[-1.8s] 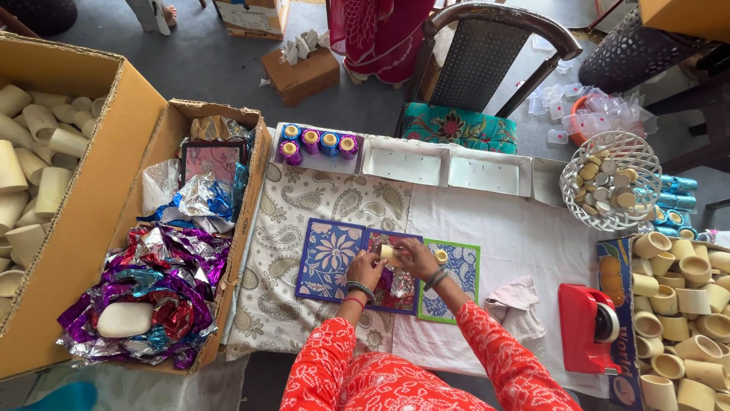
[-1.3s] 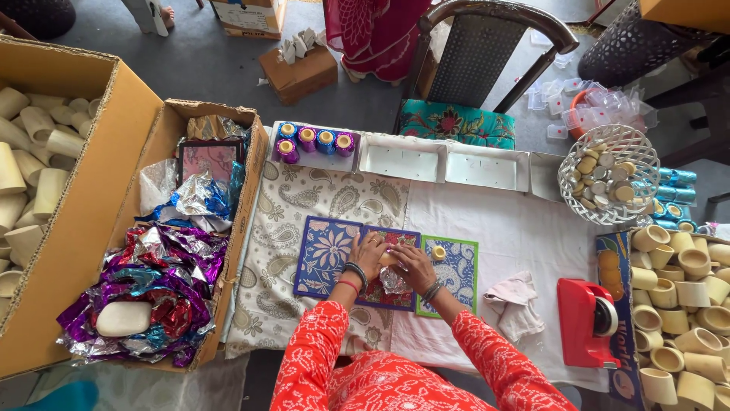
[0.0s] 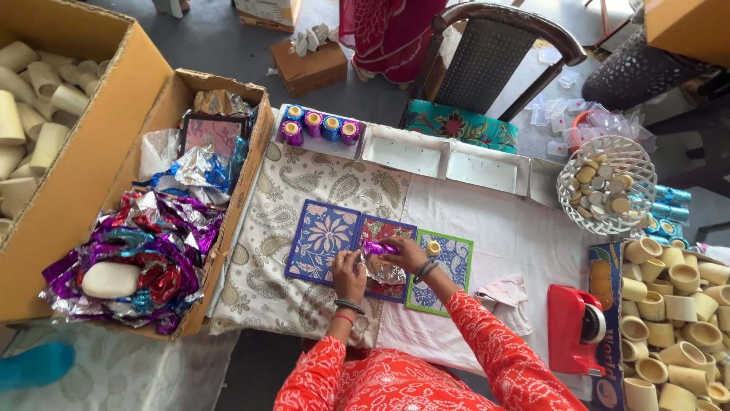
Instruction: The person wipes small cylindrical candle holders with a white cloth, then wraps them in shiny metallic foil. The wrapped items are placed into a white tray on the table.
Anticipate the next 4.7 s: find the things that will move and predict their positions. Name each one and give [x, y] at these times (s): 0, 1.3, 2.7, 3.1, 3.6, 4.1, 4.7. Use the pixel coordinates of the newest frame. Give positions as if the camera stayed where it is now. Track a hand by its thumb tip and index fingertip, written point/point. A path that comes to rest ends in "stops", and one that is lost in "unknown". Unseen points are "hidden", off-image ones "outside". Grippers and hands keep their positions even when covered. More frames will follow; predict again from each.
purple metallic foil sheet: [383, 261] [374, 243] [386, 242] [384, 241] [384, 240] [382, 243] [373, 241]
left hand: [360, 262]/[358, 250] [362, 249]/[360, 240] [371, 249]/[373, 239] [369, 251]/[373, 237] [381, 250]/[375, 243] [376, 255]/[375, 241] [368, 266]/[359, 241]
right hand: [378, 257]/[378, 242] [380, 256]/[374, 235] [384, 262]/[382, 254] [381, 255]/[384, 252] [381, 250]/[387, 244] [387, 257]/[389, 230] [381, 247]/[379, 230]

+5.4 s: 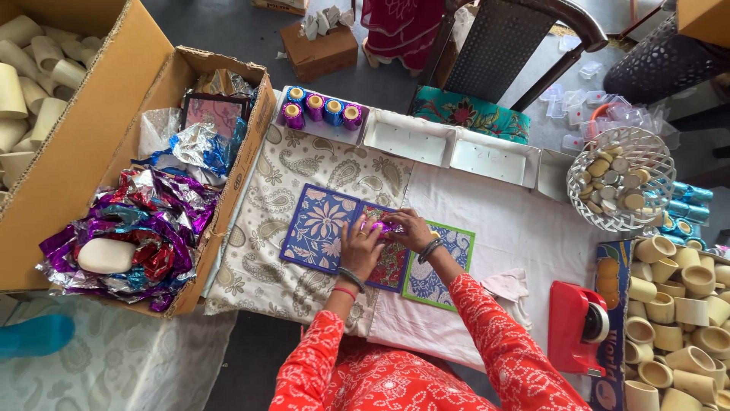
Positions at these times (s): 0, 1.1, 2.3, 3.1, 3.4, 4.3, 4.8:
left hand: [382, 245]/[381, 227] [342, 234]/[335, 230] [390, 247]/[380, 221] [387, 249]/[386, 222] [386, 242]/[385, 219] [390, 236]/[376, 207] [384, 231]/[376, 206]
right hand: [385, 235]/[383, 219] [383, 230]/[380, 219] [391, 248]/[402, 238] [392, 257]/[397, 234] [386, 247]/[396, 234] [384, 231]/[385, 225] [388, 229]/[390, 217]

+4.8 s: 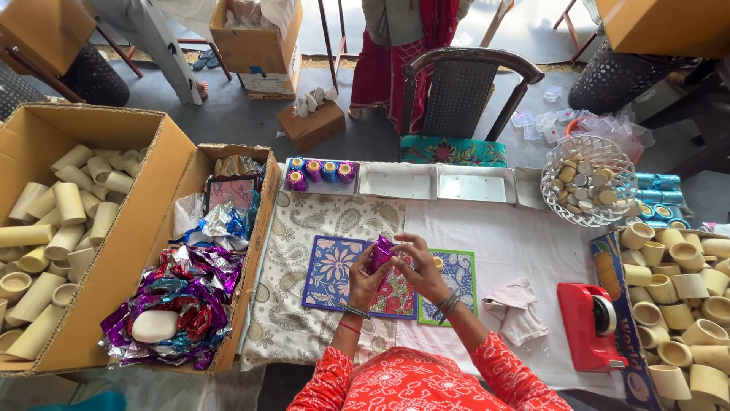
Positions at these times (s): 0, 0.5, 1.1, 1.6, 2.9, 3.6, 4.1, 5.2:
cylindrical candle holder: [380, 255] [385, 257] [385, 259] [381, 259] [372, 259] [391, 264] [387, 262] [395, 267]
purple metallic foil sheet: [380, 255] [385, 257] [385, 259] [381, 259] [372, 259] [391, 264] [387, 262] [395, 267]
left hand: [390, 263]/[379, 242] [397, 267]/[383, 243] [394, 268]/[383, 240] [379, 252]/[380, 239] [362, 247]/[365, 243] [384, 255]/[390, 254] [378, 252]/[381, 250] [386, 254]/[390, 252]
right hand: [393, 259]/[392, 249] [393, 258]/[393, 235] [410, 252]/[404, 245] [418, 251]/[418, 238] [399, 277]/[399, 263] [394, 279]/[398, 242] [384, 288]/[394, 281] [397, 277]/[401, 247]

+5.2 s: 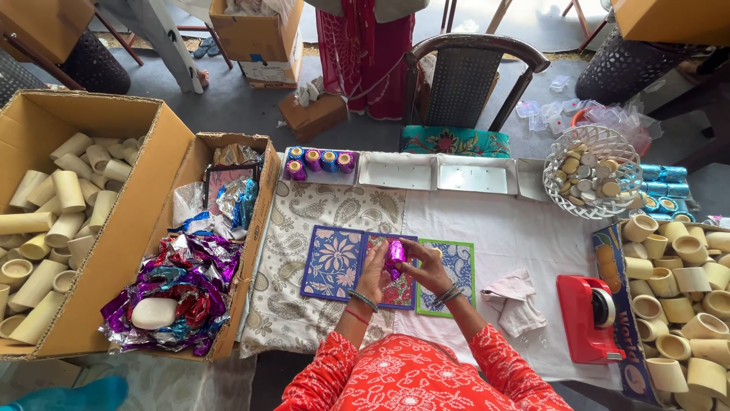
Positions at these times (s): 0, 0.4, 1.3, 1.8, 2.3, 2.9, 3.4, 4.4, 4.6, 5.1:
left hand: [385, 244]/[389, 242] [396, 261]/[391, 242] [397, 261]/[393, 250] [407, 274]/[400, 252] [401, 267]/[397, 252] [398, 263]/[393, 250] [403, 274]/[395, 241] [399, 266]/[393, 247] stops
right hand: [396, 267]/[400, 237] [400, 266]/[399, 240] [401, 272]/[406, 264] [409, 268]/[407, 255] [412, 254]/[403, 249] [409, 262]/[406, 246] [408, 274]/[408, 245] [407, 273]/[413, 248] [412, 263]/[411, 250] [408, 265]/[415, 245]

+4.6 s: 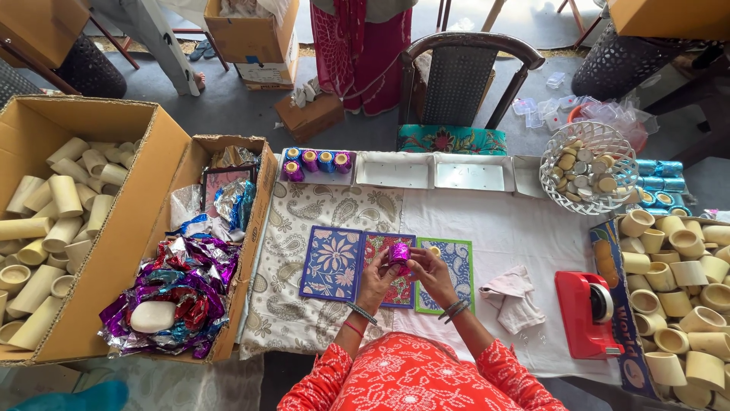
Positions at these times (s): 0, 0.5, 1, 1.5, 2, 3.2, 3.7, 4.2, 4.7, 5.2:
cylindrical candle holder: [399, 252] [401, 253] [400, 257] [389, 258] [381, 259] [384, 257] [380, 253] [383, 256] [384, 245] [386, 241]
purple metallic foil sheet: [399, 252] [401, 253] [400, 257] [389, 258] [381, 259] [384, 257] [380, 253] [383, 256] [384, 245] [386, 241]
small gold tealight: [433, 251] [433, 251] [433, 251] [431, 252] [429, 253] [384, 252] [381, 248] [383, 249] [385, 240] [387, 238]
left hand: [398, 265]/[391, 247] [399, 265]/[390, 248] [382, 255]/[396, 263] [378, 260]/[386, 261] [371, 262]/[377, 264] [376, 255]/[382, 257] [375, 250]/[382, 251] [376, 252]/[382, 254] [372, 244]/[381, 242] [374, 240]/[382, 239]
right hand: [410, 261]/[408, 249] [405, 264]/[412, 243] [403, 272]/[411, 246] [418, 267]/[423, 250] [429, 258]/[430, 242] [388, 261]/[384, 244] [386, 256]/[381, 242] [385, 256]/[384, 245] [390, 233]/[388, 226] [391, 233]/[388, 226]

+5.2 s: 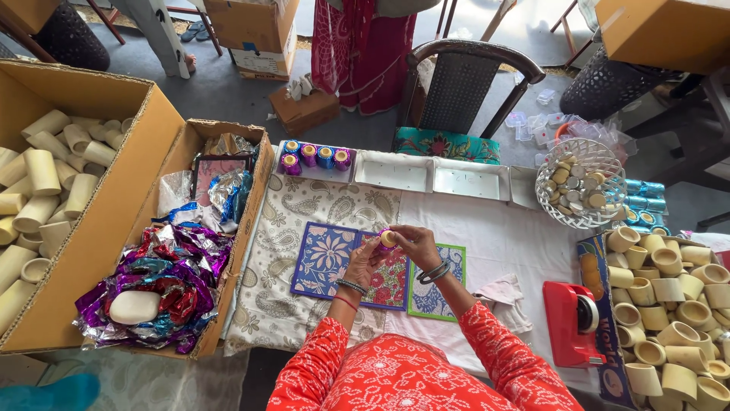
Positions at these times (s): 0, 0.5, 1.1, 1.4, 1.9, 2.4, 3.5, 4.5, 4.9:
cylindrical candle holder: [386, 242] [387, 244] [388, 242] [388, 243] [385, 240] [395, 239] [375, 243] [324, 212] [325, 191]
purple metallic foil sheet: [386, 242] [387, 244] [388, 242] [388, 243] [385, 240] [395, 239] [375, 243] [324, 212] [325, 191]
small gold tealight: [389, 239] [390, 239] [391, 240] [391, 241] [387, 235] [395, 234] [374, 240] [325, 209] [326, 187]
left hand: [375, 240]/[382, 240] [373, 240]/[384, 242] [379, 241]/[388, 246] [380, 242]/[389, 247] [375, 240]/[384, 242] [378, 239]/[387, 246] [363, 246]/[368, 249] [303, 212]/[316, 215] [294, 190]/[313, 194]
right hand: [392, 234]/[389, 227] [390, 248]/[389, 231] [391, 248]/[386, 236] [389, 250]/[387, 242] [396, 247]/[395, 226] [384, 253]/[392, 223] [369, 257]/[375, 230] [317, 224]/[321, 199] [316, 201]/[323, 181]

